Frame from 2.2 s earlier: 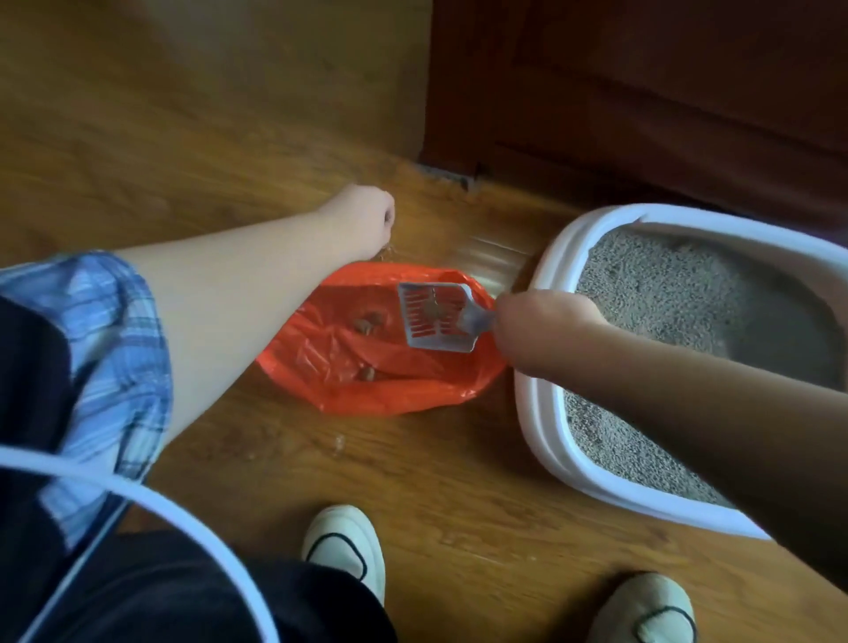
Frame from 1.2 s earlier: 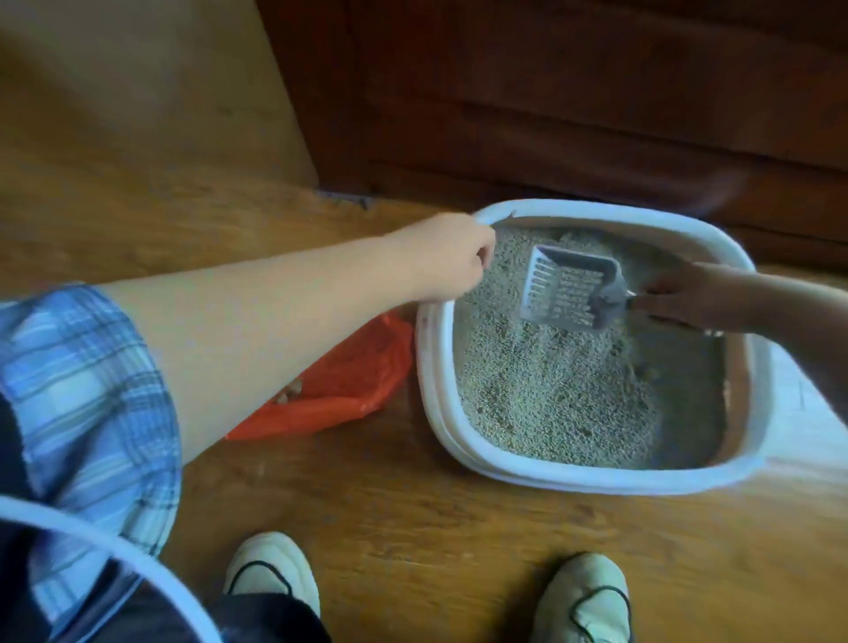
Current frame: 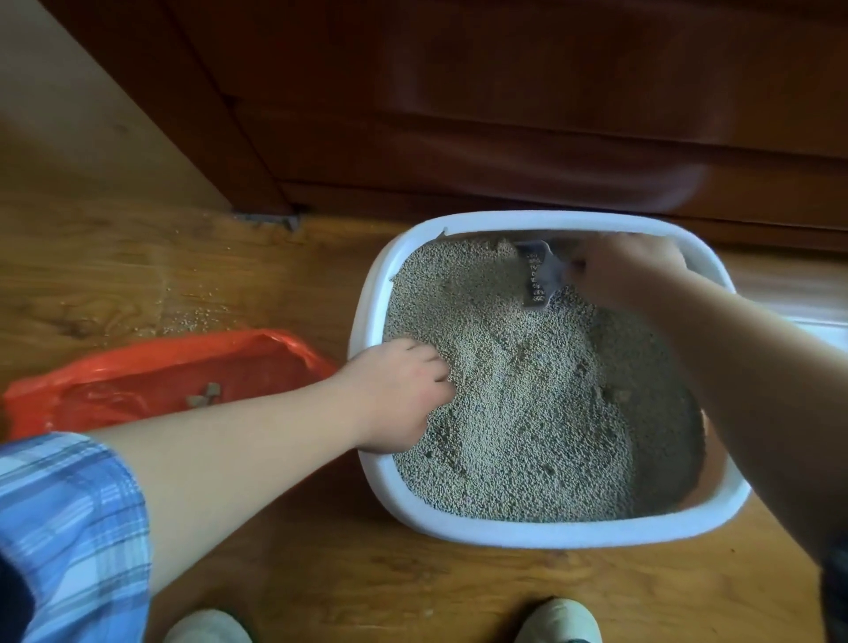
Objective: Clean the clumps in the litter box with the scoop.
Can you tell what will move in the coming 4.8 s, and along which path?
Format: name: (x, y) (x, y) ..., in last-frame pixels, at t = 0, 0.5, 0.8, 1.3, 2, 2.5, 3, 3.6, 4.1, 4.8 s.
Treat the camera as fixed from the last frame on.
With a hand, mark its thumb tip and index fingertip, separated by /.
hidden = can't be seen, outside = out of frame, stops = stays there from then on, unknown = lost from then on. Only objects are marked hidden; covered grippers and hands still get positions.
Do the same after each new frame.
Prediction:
gray slotted litter scoop: (541, 272) (503, 282) (543, 303) (516, 271) (585, 320) (491, 365) (508, 386) (522, 395) (531, 354) (429, 294)
left hand: (421, 412)/(431, 403) (425, 414)/(436, 400) (423, 416)/(435, 398) (422, 413)/(437, 399) (426, 414)/(440, 398) (425, 411)/(414, 410) (425, 411)/(426, 412) (405, 456)/(385, 431) (385, 486)/(392, 438) (278, 375)/(315, 359)
right hand: (571, 267)/(575, 259) (514, 284)/(536, 302) (559, 301)/(606, 309) (545, 260)/(560, 255) (598, 304)/(637, 302) (497, 363)/(527, 377) (520, 390)/(537, 408) (565, 413)/(589, 439) (572, 392)/(582, 416) (477, 334)/(482, 361)

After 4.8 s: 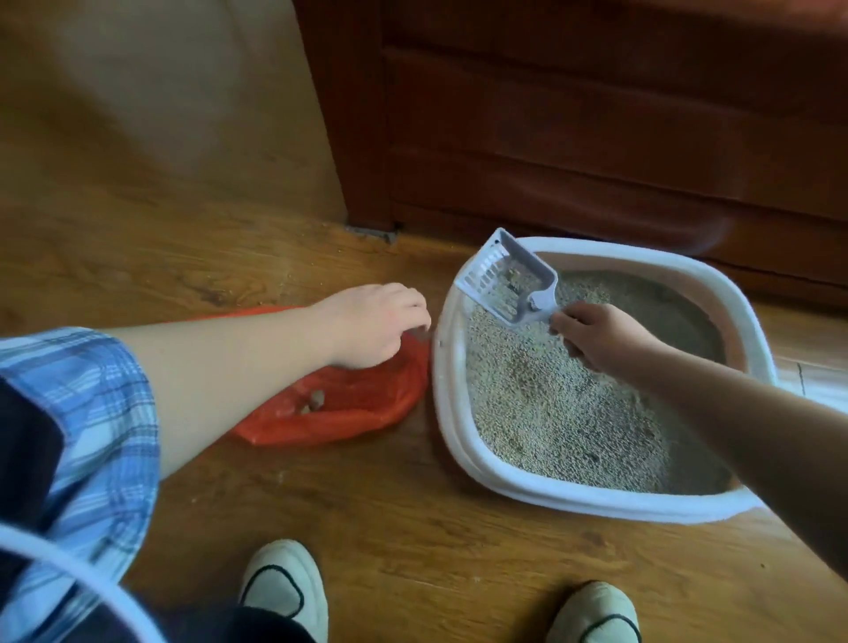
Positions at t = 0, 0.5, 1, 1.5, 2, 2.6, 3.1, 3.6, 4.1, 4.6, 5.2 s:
gray slotted litter scoop: (517, 285) (357, 329) (606, 348) (712, 398) (660, 419) (597, 441) (546, 427) (544, 390) (551, 369) (562, 356) (533, 300)
right hand: (551, 317)/(553, 340) (427, 332)/(407, 322) (635, 347)/(664, 356) (765, 388)/(767, 376) (660, 401)/(716, 419) (597, 445)/(631, 462) (559, 436)/(575, 455) (580, 409)/(596, 429) (586, 392)/(600, 411) (597, 374)/(612, 400) (566, 328)/(570, 352)

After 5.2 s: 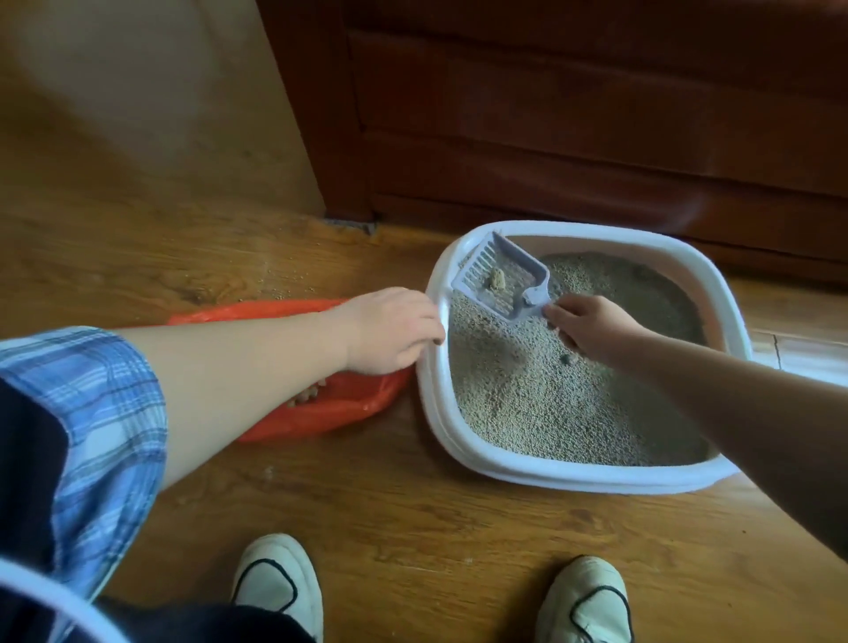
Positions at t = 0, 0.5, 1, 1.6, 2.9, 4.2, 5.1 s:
gray slotted litter scoop: (511, 282) (339, 314) (511, 286) (688, 309) (620, 312) (595, 385) (570, 366)
right hand: (545, 308)/(550, 332) (405, 318)/(390, 307) (557, 297)/(584, 317) (712, 330)/(714, 324) (644, 301)/(654, 320) (606, 389)/(622, 404) (606, 388)/(613, 403)

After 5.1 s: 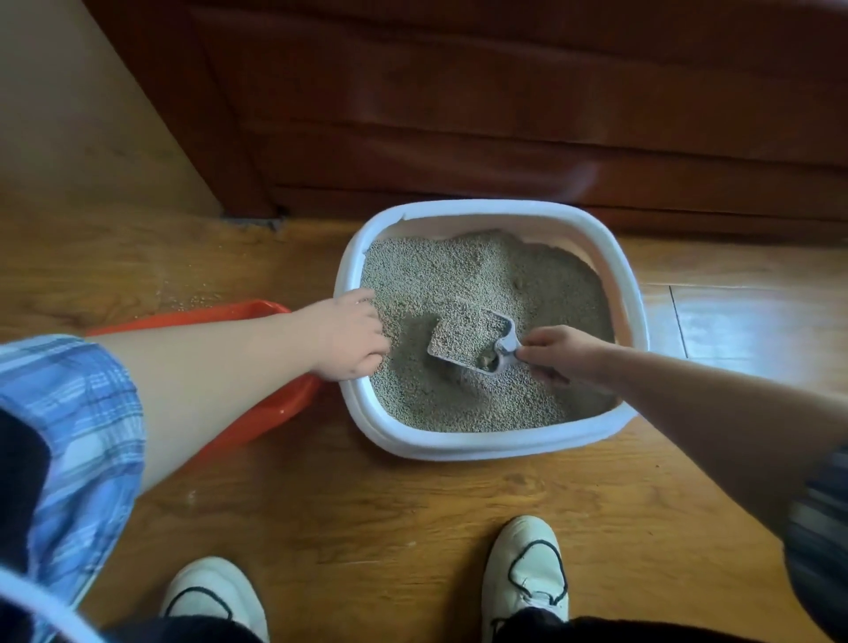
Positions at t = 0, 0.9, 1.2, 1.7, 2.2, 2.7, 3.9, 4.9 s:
gray slotted litter scoop: (484, 339) (480, 308) (453, 283) (236, 315) (388, 254) (574, 279) (476, 272) (475, 310)
left hand: (381, 353)/(372, 354) (378, 349)/(376, 354) (339, 330)/(356, 329) (160, 379)/(183, 378) (275, 324)/(296, 323) (403, 349)/(416, 337) (399, 352)/(412, 341) (387, 357)/(381, 352)
right hand: (518, 356)/(526, 369) (511, 329)/(518, 345) (481, 307)/(488, 325) (313, 339)/(286, 320) (413, 258)/(445, 275) (595, 281)/(621, 290) (494, 279)/(504, 290) (512, 320)/(524, 335)

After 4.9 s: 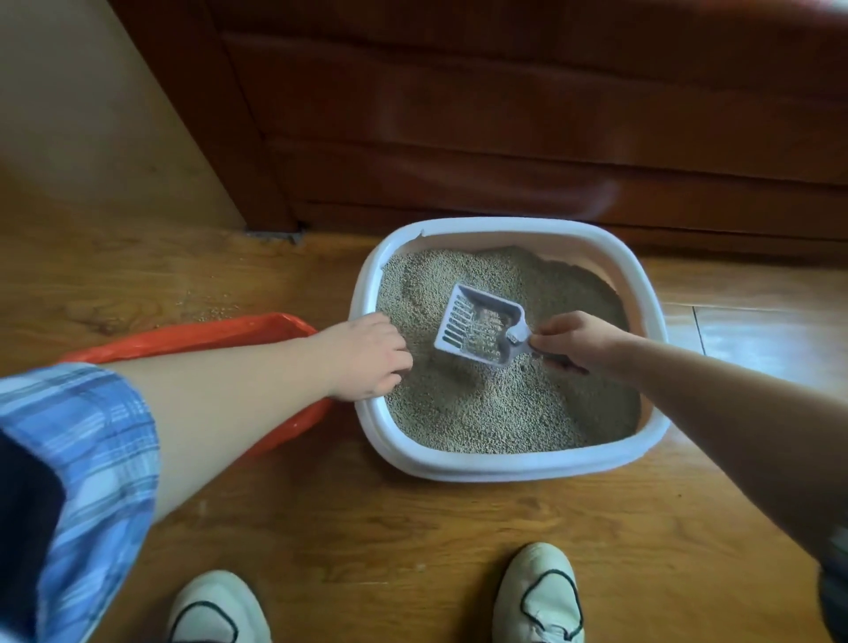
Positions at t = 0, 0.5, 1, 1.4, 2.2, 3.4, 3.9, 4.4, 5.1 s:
gray slotted litter scoop: (492, 329) (503, 321) (584, 347) (563, 367) (506, 344) (371, 280) (223, 328) (434, 267) (535, 410)
left hand: (402, 374)/(395, 368) (397, 373)/(389, 372) (404, 371)/(423, 364) (398, 371)/(419, 363) (403, 375)/(419, 362) (303, 374)/(334, 362) unknown
right hand: (529, 339)/(541, 355) (539, 339)/(553, 355) (624, 345)/(631, 357) (575, 355)/(605, 369) (542, 362)/(552, 378) (415, 289)/(431, 312) (282, 328)/(275, 315) (476, 276)/(490, 293) (548, 397)/(576, 420)

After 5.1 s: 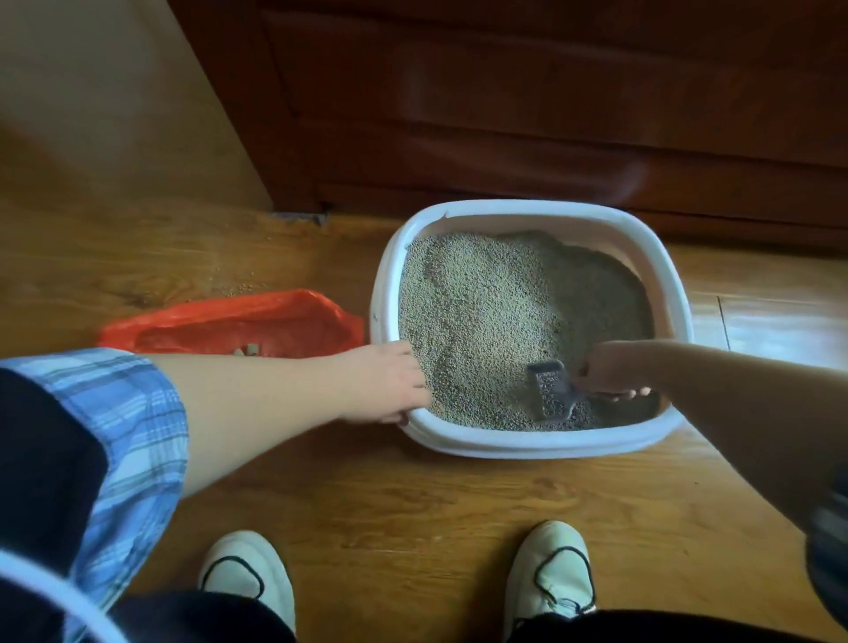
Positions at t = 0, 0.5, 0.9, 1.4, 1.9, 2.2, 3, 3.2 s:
gray slotted litter scoop: (554, 390) (498, 394) (483, 390) (473, 374) (468, 363) (479, 340) (516, 306) (525, 318)
left hand: (397, 414)/(406, 401) (399, 403)/(404, 396) (401, 403)/(408, 399) (396, 410)/(425, 395) (398, 407)/(418, 397) (401, 401)/(429, 391) (402, 409)/(418, 399) (401, 409)/(413, 397)
right hand: (568, 378)/(596, 401) (494, 386)/(516, 409) (498, 398)/(499, 410) (473, 369)/(478, 385) (497, 368)/(506, 382) (516, 351)/(523, 368) (554, 318)/(568, 337) (565, 327)/(588, 340)

